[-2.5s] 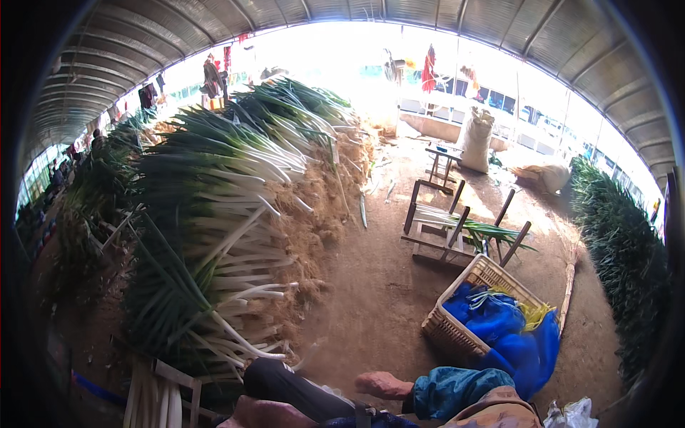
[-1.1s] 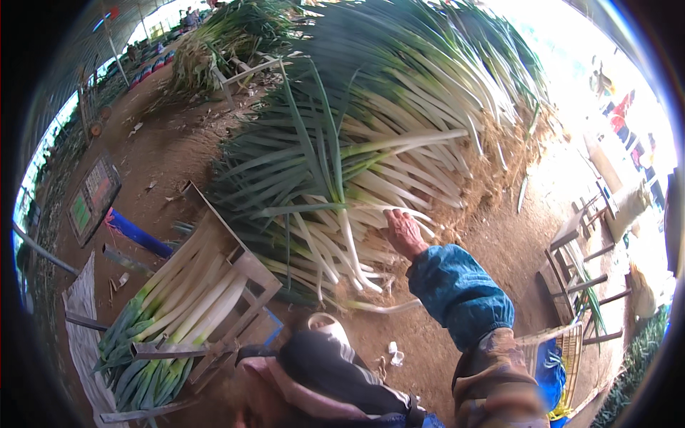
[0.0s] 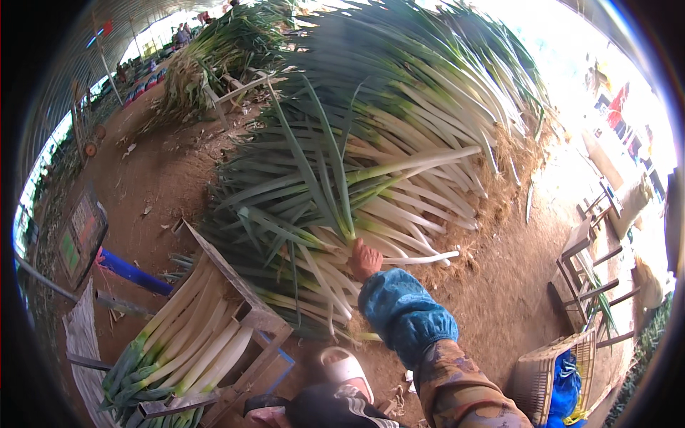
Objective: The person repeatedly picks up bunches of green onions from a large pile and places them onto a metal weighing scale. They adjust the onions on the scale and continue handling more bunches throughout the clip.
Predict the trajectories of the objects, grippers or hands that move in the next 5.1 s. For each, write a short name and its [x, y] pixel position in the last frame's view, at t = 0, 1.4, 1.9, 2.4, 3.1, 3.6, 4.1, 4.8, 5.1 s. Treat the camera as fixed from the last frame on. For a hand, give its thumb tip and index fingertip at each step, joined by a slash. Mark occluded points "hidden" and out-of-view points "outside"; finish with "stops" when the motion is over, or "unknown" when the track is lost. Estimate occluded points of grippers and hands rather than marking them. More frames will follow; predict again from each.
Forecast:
small bunch of green onions: [349, 235] [254, 331] [92, 386] [157, 334] [151, 344] [155, 343] hidden hidden hidden
thick green onion: [383, 170] [383, 170] [383, 170] [383, 170] [383, 170] [383, 170] [383, 170] [393, 171] [392, 186]
left hand: outside/[241, 426] [233, 408]/[234, 324] unknown
right hand: [350, 258]/[358, 245] [423, 376]/[407, 358] [141, 312]/[122, 303] [203, 283]/[198, 278] [214, 301]/[205, 278] [192, 314]/[186, 296] [343, 263]/[334, 225] [391, 176]/[386, 164] [393, 185]/[389, 181]

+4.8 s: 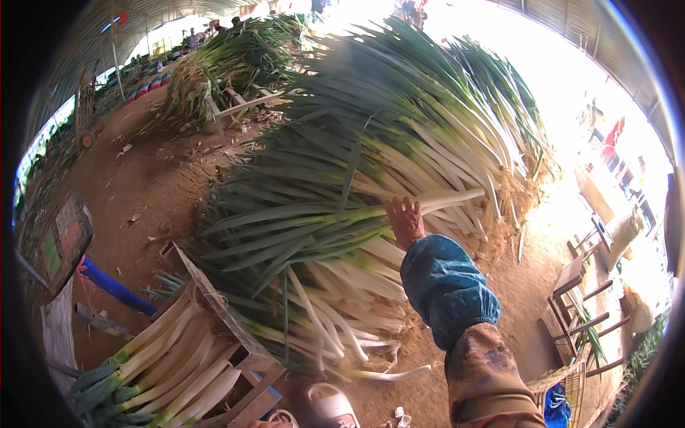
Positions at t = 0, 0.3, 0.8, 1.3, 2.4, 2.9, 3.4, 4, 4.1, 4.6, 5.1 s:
thick green onion: [394, 209] [392, 224] [382, 274] [418, 285] [167, 420] [171, 417] [168, 419] [183, 417] [183, 420] [178, 422] outside
left hand: outside outside [299, 420]/[296, 413] [400, 381]/[376, 342] [166, 426]/[146, 408] [169, 419]/[162, 409] [165, 417]/[159, 402] [195, 421]/[181, 412] [195, 425]/[181, 417] outside/[146, 426] outside
right hand: [393, 214]/[389, 203] [393, 223]/[390, 219] [402, 280]/[398, 272] [457, 328]/[465, 307] [222, 390]/[201, 383] [219, 385]/[198, 378] [215, 383]/[195, 375] [219, 408]/[180, 391] [220, 410]/[183, 392] [207, 420]/[172, 396] [392, 283]/[374, 253]

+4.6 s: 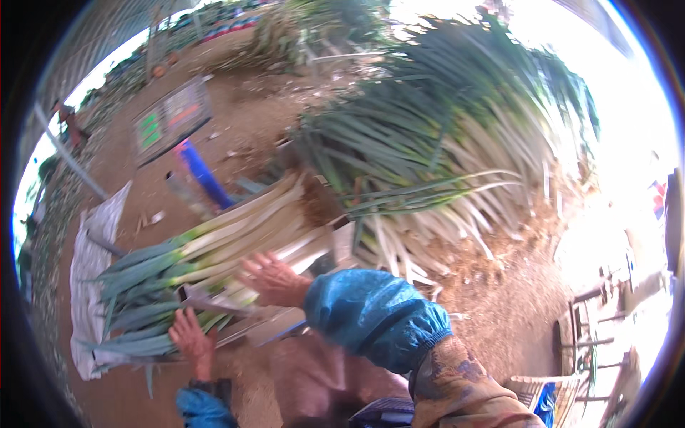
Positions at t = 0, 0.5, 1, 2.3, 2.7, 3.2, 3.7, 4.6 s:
thick green onion: [219, 310] [240, 306] hidden hidden hidden hidden hidden hidden
slender curved green onions: [449, 190] [449, 190] [462, 190] [383, 195] [294, 202] [79, 252] [203, 251] [199, 264]
left hand: [210, 332]/[184, 308] [206, 357]/[182, 342] [307, 346]/[297, 322] [406, 224]/[391, 198] [253, 213]/[271, 189] [49, 276]/[54, 250] [199, 268]/[184, 253] [141, 300]/[138, 300]
right hand: [261, 302]/[237, 272] [455, 218]/[448, 190] [468, 192]/[463, 179] [403, 204]/[398, 185] [419, 248]/[413, 228] [322, 202]/[315, 186] [314, 212]/[316, 209] [289, 236]/[291, 232]

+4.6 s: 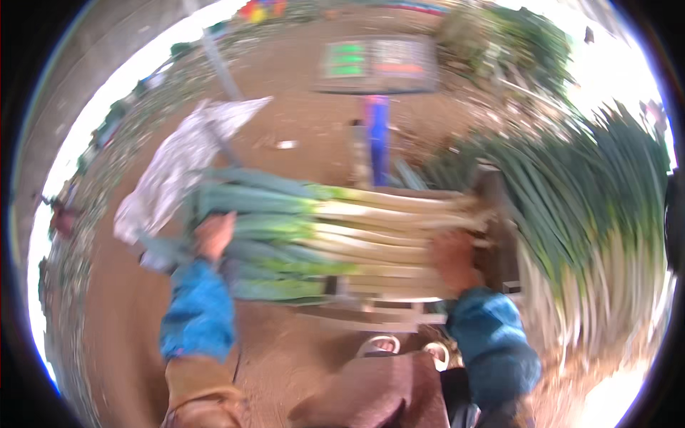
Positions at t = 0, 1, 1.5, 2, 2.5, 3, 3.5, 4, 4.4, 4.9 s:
slender curved green onions: [321, 219] [335, 225] [348, 225] [349, 216] hidden hidden hidden hidden hidden hidden
green onion bunch with a dry leaf: hidden hidden hidden [515, 276] [515, 276] [515, 276] [516, 267] [581, 321] [593, 407] outside
left hand: [232, 216]/[228, 213] [310, 238]/[311, 224] [324, 238]/[323, 230] [330, 229]/[331, 214] [268, 220]/[258, 191] [387, 384]/[394, 361] [389, 379]/[400, 363] [434, 394]/[446, 352] [531, 398]/[526, 396] [524, 356]/[513, 341]
right hand: [431, 250]/[434, 246] [427, 268]/[430, 260] [431, 256]/[431, 252] [465, 242]/[470, 237] [525, 307]/[531, 300] [471, 321]/[496, 314] [474, 324]/[489, 326] [529, 379]/[534, 361] outside/[532, 405] outside

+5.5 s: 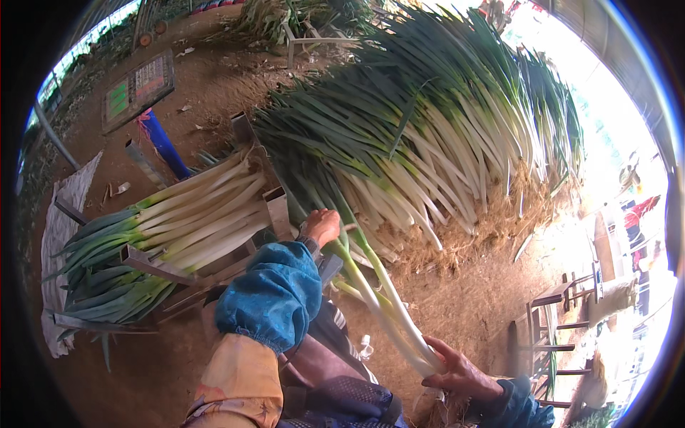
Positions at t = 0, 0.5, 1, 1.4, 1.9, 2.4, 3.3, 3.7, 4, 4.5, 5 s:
green onion bunch with a dry leaf: [351, 262] [385, 267] [383, 274] [407, 251] [100, 204] [141, 231] [155, 228] stops
left hand: [336, 233]/[330, 227] [399, 342]/[392, 336] [377, 255]/[391, 253] [385, 229]/[418, 225] [59, 227]/[74, 199] [123, 246]/[109, 232] [131, 255]/[125, 241] [147, 275]/[135, 255] [98, 304]/[89, 301] unknown
right hand: [423, 385]/[422, 341] [457, 343]/[441, 318] [465, 390]/[458, 348] [465, 382]/[464, 357] [261, 179]/[223, 139] [217, 167]/[206, 157] [221, 200]/[213, 195] [216, 202]/[203, 180] [193, 231]/[184, 210] [196, 232]/[192, 213] [194, 191]/[187, 161]

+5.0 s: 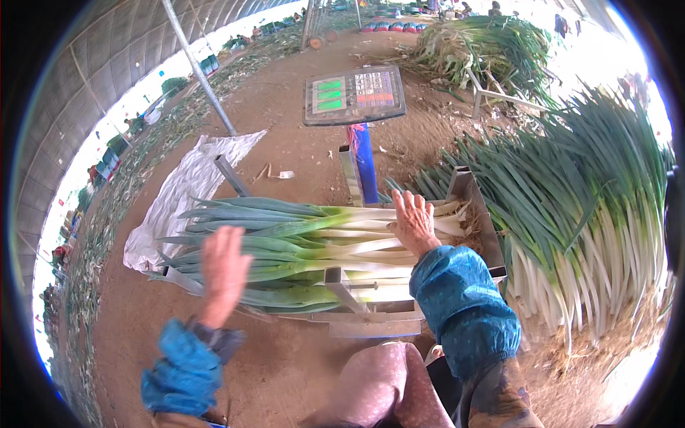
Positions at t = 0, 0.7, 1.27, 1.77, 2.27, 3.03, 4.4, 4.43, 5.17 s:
straight green onion: [348, 218] [307, 226] [334, 282] [326, 280] [340, 277] hidden hidden hidden hidden
left hand: [243, 262]/[236, 234] [285, 228]/[296, 210] [330, 289]/[323, 258] [328, 288]/[319, 267] [326, 278]/[319, 245] unknown
right hand: [392, 223]/[396, 192] [414, 246]/[410, 233] [409, 293]/[408, 267] [402, 244]/[403, 241] [420, 253]/[419, 244] [485, 418]/[491, 412] outside outside outside

